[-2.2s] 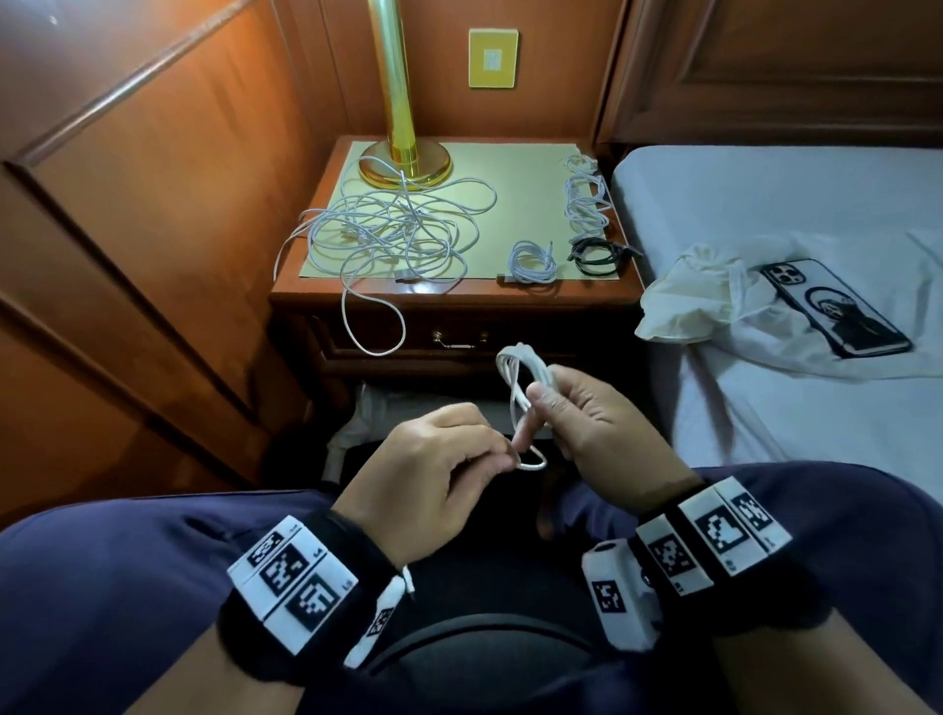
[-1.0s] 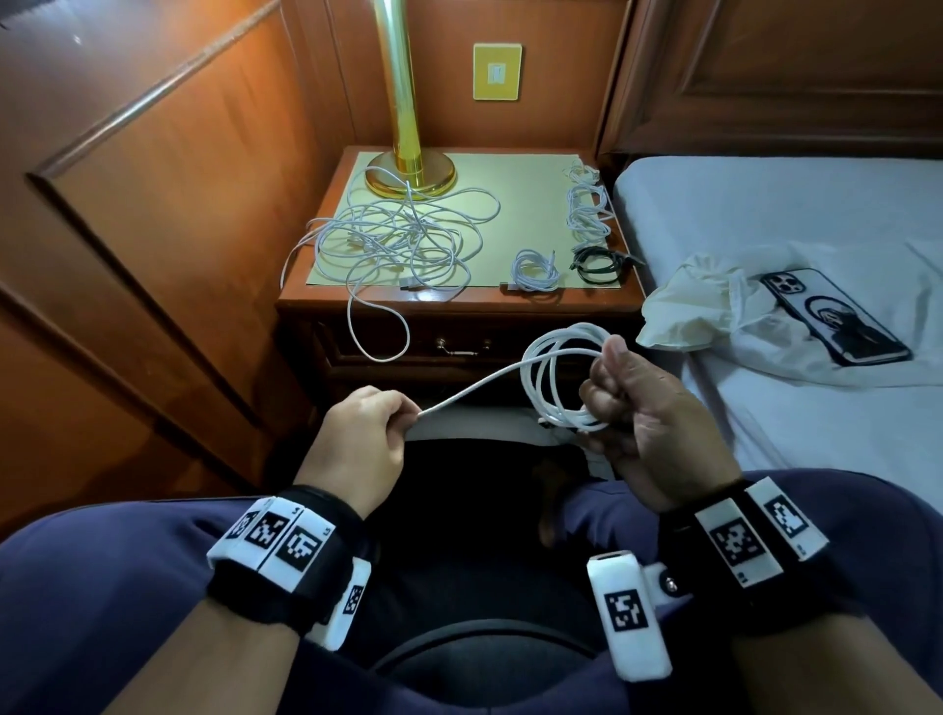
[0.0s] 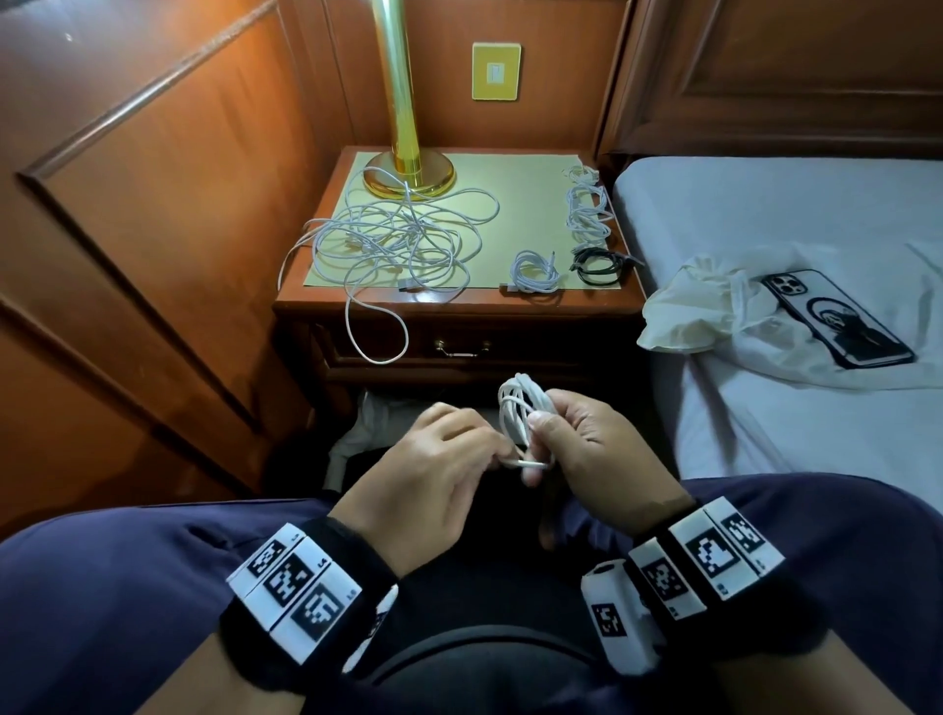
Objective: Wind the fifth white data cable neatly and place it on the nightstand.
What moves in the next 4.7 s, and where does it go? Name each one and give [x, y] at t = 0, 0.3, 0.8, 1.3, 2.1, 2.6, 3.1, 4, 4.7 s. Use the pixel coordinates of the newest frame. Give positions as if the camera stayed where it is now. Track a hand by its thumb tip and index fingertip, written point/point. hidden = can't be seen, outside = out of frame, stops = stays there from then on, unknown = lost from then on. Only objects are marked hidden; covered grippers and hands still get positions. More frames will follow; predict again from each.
white data cable: [523, 416] [508, 437] [495, 434] [501, 425] [561, 256] [598, 233] [591, 247] [600, 232] [614, 237]
left hand: [478, 452]/[506, 454] [454, 407]/[471, 404] [451, 379]/[459, 383] [485, 415]/[480, 385] [555, 259]/[555, 259] [588, 238]/[593, 212] [582, 264]/[566, 220] [578, 254]/[566, 245] [602, 233]/[602, 247]
right hand: [532, 413]/[528, 448] [519, 417]/[517, 451] [521, 374]/[504, 439] [518, 362]/[495, 426] [562, 227]/[566, 269] [616, 197]/[622, 248] [607, 205]/[615, 255] [621, 189]/[620, 236] [639, 199]/[636, 236]

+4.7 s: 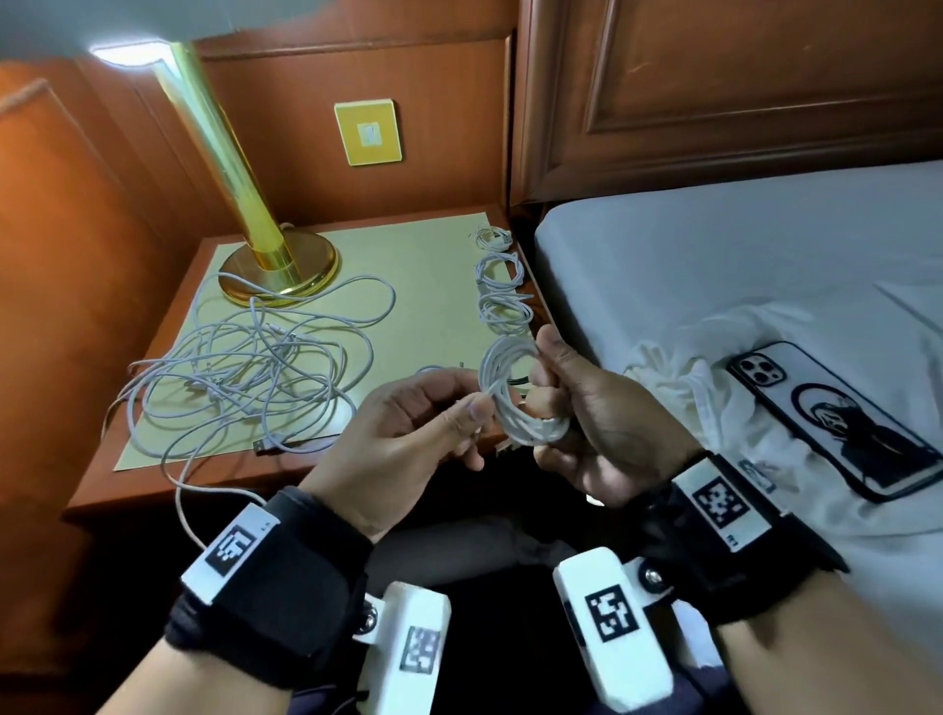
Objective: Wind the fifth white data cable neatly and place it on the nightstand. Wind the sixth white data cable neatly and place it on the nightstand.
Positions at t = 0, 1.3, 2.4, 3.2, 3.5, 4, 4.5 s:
white data cable: [520, 389] [504, 357] [500, 395] [474, 386] [431, 370] [404, 323] [423, 338]
left hand: [496, 405]/[506, 407] [470, 374]/[482, 395] [465, 385]/[477, 412] [452, 379]/[464, 387] [409, 356]/[413, 366] [383, 324]/[393, 330] [384, 305]/[390, 355]
right hand: [548, 320]/[554, 378] [540, 332]/[523, 355] [510, 419]/[497, 373] [479, 397]/[505, 347] [507, 376]/[516, 360] [461, 331]/[460, 323] [486, 309]/[478, 304]

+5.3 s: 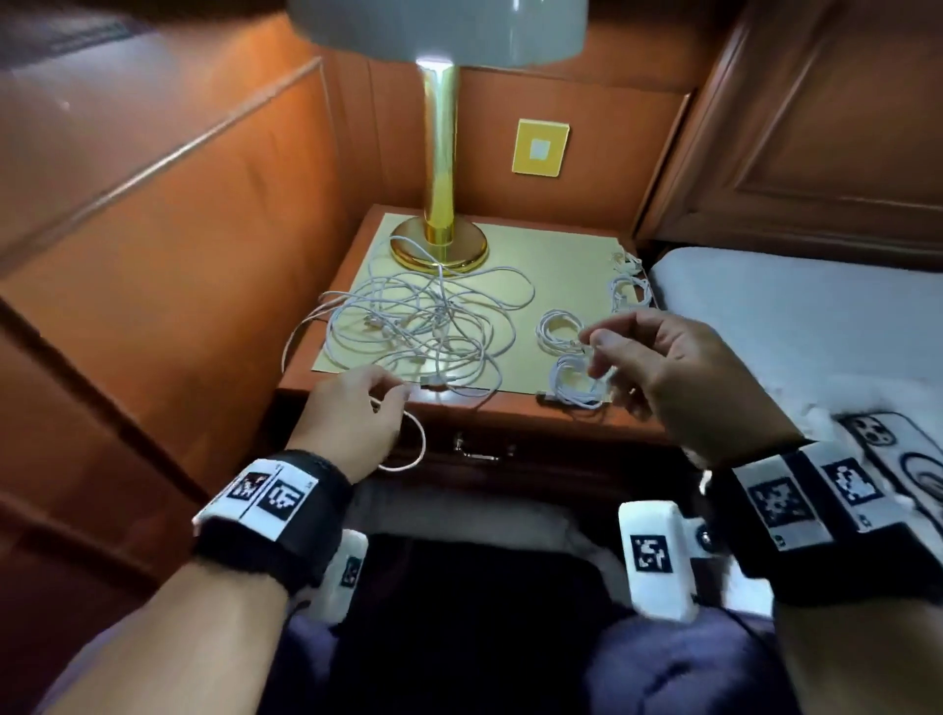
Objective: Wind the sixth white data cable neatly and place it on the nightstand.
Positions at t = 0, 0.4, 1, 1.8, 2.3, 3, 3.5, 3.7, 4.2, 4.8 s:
white data cable: [395, 336] [395, 336] [385, 344] [404, 346] [396, 329] [387, 345] [383, 355] [330, 373] [337, 389] [347, 390]
left hand: [404, 384]/[406, 391] [389, 397]/[385, 388] [322, 309]/[282, 353] [358, 366]/[360, 380] [365, 369]/[337, 321] [321, 339]/[330, 336] [337, 353]/[325, 398] [332, 326]/[316, 396] [289, 294]/[261, 369] [280, 285]/[265, 370]
right hand: [595, 335]/[584, 344] [486, 362]/[489, 373] [422, 355]/[440, 334] [498, 285]/[514, 266] [457, 267]/[487, 322] [443, 293]/[451, 320] [387, 341]/[454, 285] [361, 391]/[416, 306] [348, 419]/[353, 404] [353, 390]/[363, 403]

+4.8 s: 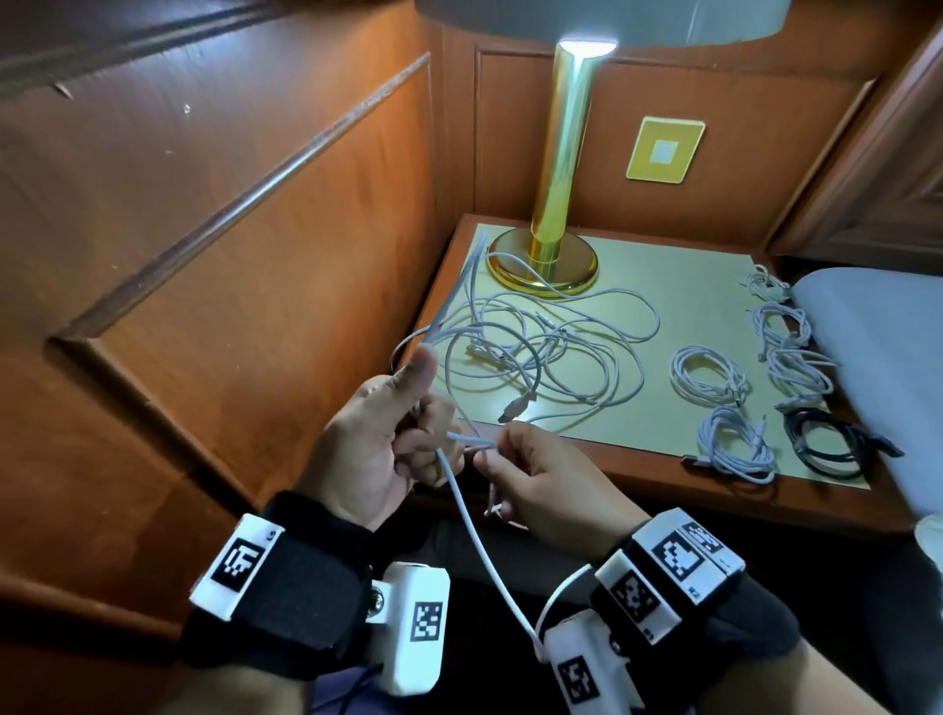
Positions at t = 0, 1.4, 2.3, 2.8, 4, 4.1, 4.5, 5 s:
white data cable: [457, 442] [414, 422] [385, 397] [404, 395] outside outside outside outside
left hand: [433, 346]/[399, 450] [386, 333]/[385, 401] [358, 317]/[343, 398] [355, 315]/[343, 404] outside/[571, 578] outside [402, 584]/outside outside/[607, 588]
right hand: [474, 451]/[487, 469] [564, 385]/[592, 407] [534, 437]/[541, 426] [476, 485]/[475, 467] outside outside outside outside

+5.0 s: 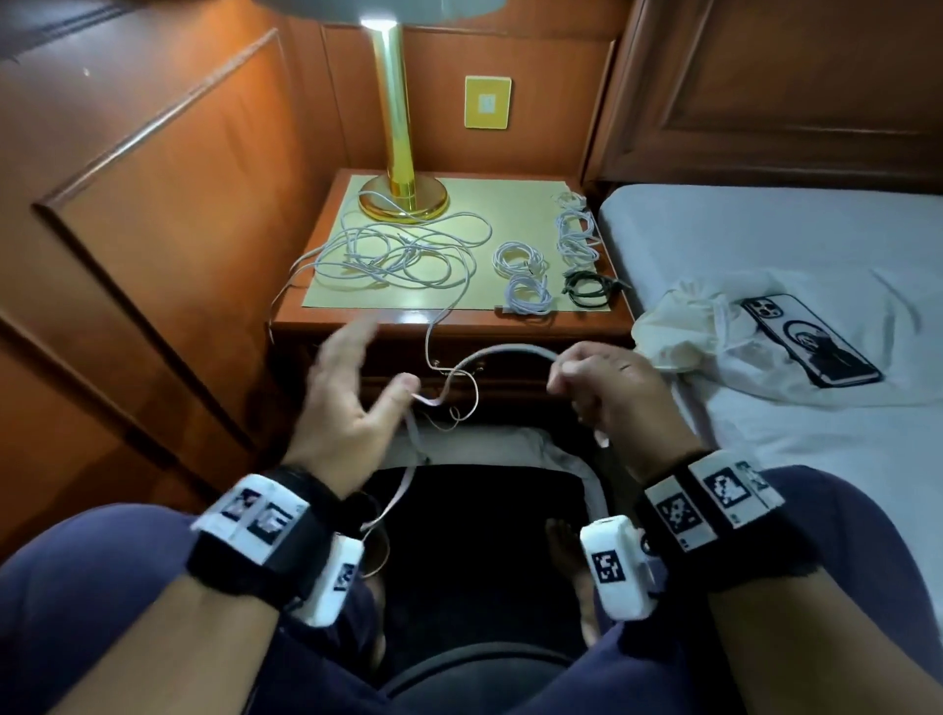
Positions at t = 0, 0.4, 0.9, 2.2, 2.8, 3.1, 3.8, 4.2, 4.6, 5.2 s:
white data cable: [457, 372] [446, 333] [487, 348] [490, 435] [480, 417] [481, 411] [478, 411] [468, 426] [476, 423] [528, 343]
left hand: [409, 381]/[386, 321] [382, 338]/[381, 380] [445, 406]/[453, 405] [474, 417]/[480, 411] [466, 412]/[453, 409] [455, 405]/[463, 393] [454, 391]/[452, 400] [456, 399]/[458, 398] [458, 390]/[463, 398] [375, 347]/[379, 351]
right hand: [564, 370]/[559, 392] [569, 365]/[547, 373] [586, 345]/[563, 340] [508, 417]/[485, 412] [507, 401]/[497, 411] [501, 409]/[512, 401] [523, 398]/[516, 393] [494, 409]/[485, 435] [495, 402]/[480, 415] [593, 344]/[578, 348]

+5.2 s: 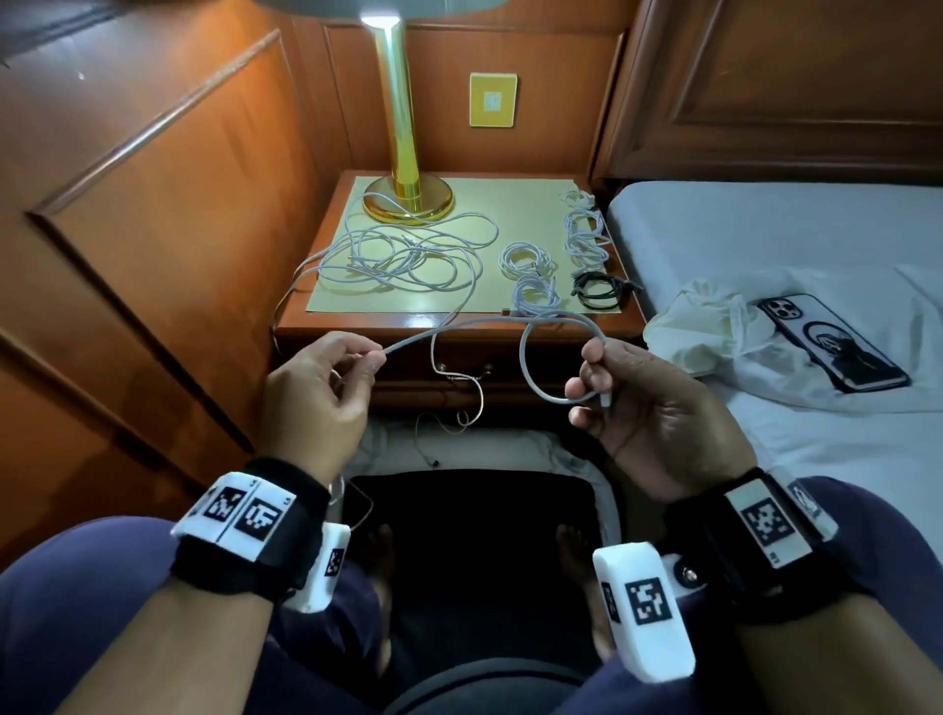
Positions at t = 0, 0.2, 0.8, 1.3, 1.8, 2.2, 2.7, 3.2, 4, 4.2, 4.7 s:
white data cable: [538, 351] [529, 345] [505, 414] [503, 431] [487, 429] [504, 418] [499, 425] [507, 420] [503, 415] [502, 400] [527, 383]
left hand: [378, 355]/[382, 360] [438, 394]/[437, 403] [496, 440]/[495, 443] [472, 403]/[472, 378] [467, 384]/[469, 427] [480, 408]/[484, 382] [480, 394]/[485, 364] [476, 400]/[470, 393] [499, 406]/[484, 386] [476, 412]/[466, 385] [477, 421]/[426, 418]
right hand: [606, 351]/[590, 357] [576, 358]/[561, 367] [513, 418]/[507, 443] [528, 415]/[529, 430] [512, 383]/[522, 423] [533, 379]/[524, 408] [528, 365]/[541, 412] [536, 353]/[556, 404] [522, 355]/[520, 409] [528, 348]/[527, 403] [555, 326]/[571, 386]

